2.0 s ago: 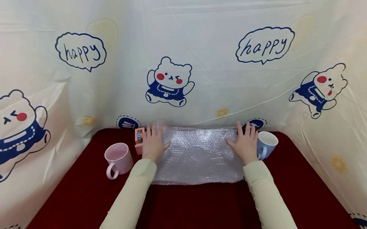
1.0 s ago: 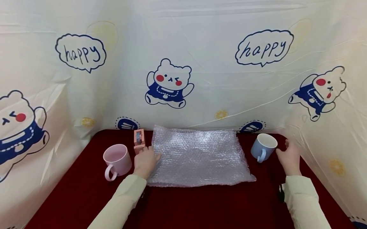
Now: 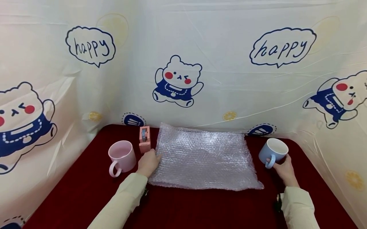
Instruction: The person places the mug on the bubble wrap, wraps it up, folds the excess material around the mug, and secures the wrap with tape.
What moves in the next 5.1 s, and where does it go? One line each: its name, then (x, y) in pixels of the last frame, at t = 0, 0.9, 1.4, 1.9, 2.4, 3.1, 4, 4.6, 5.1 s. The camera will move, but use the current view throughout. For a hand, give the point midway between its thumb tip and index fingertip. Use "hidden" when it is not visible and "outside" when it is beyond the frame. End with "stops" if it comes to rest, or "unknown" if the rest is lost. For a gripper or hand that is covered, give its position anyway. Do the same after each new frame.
light blue mug: (273, 152) (273, 153) (275, 154) (278, 156) (283, 148) (254, 135) (211, 142) (205, 146) (205, 148)
right hand: (274, 157) (273, 156) (274, 157) (277, 157) (281, 149) (251, 136) (206, 143) (200, 148) (200, 149)

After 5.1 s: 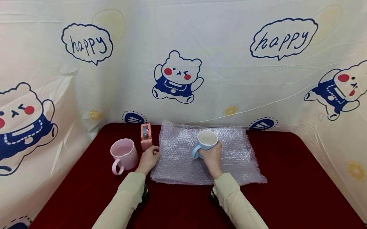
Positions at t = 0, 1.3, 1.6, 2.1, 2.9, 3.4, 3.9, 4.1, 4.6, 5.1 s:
clear bubble wrap sheet: (205, 155) (205, 155) (204, 155) (205, 155) (200, 155) (198, 154) stops
left hand: (154, 151) (154, 149) (153, 148) (153, 147) (154, 146) (154, 147) (154, 145) (154, 145) (155, 145) (156, 142)
right hand: (201, 145) (253, 166) (250, 166) (250, 156) (230, 135) (216, 132) (206, 145) (205, 146) (203, 148) (204, 151)

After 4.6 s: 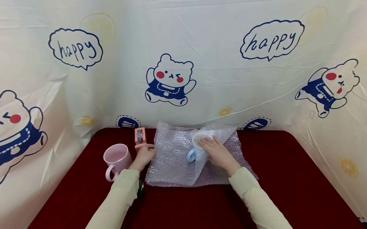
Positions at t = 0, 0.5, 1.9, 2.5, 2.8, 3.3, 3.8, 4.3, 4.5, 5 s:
clear bubble wrap sheet: (192, 156) (192, 156) (195, 155) (197, 154) (197, 154) (198, 153) stops
left hand: (149, 149) (150, 146) (171, 133) (188, 140) (191, 141) stops

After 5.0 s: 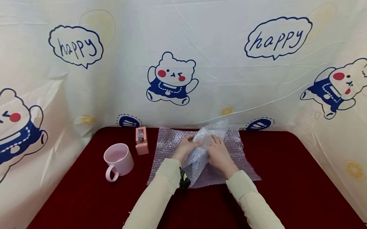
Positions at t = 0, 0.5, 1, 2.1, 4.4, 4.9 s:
right hand: (204, 156) (206, 149) (216, 140) (214, 139) (211, 131) (205, 130)

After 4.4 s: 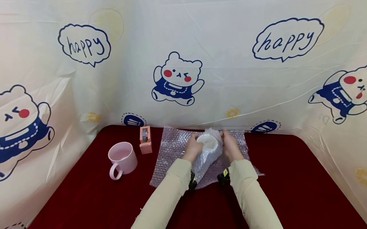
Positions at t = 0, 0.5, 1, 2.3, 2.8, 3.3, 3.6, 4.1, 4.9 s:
clear bubble wrap sheet: (206, 155) (207, 155) (207, 155) (205, 157) (200, 159) (198, 160) (198, 160) (200, 158) (204, 154)
left hand: (195, 141) (195, 141) (194, 141) (196, 136) (189, 149) (183, 161) (182, 162) (181, 157) (189, 154)
right hand: (216, 132) (209, 131) (209, 131) stops

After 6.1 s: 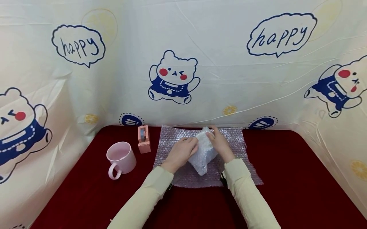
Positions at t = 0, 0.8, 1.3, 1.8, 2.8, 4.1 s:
left hand: (192, 146) (194, 142) (194, 142) (194, 142) (188, 136) (138, 138)
right hand: (203, 130) (204, 133) (204, 131) (199, 136) stops

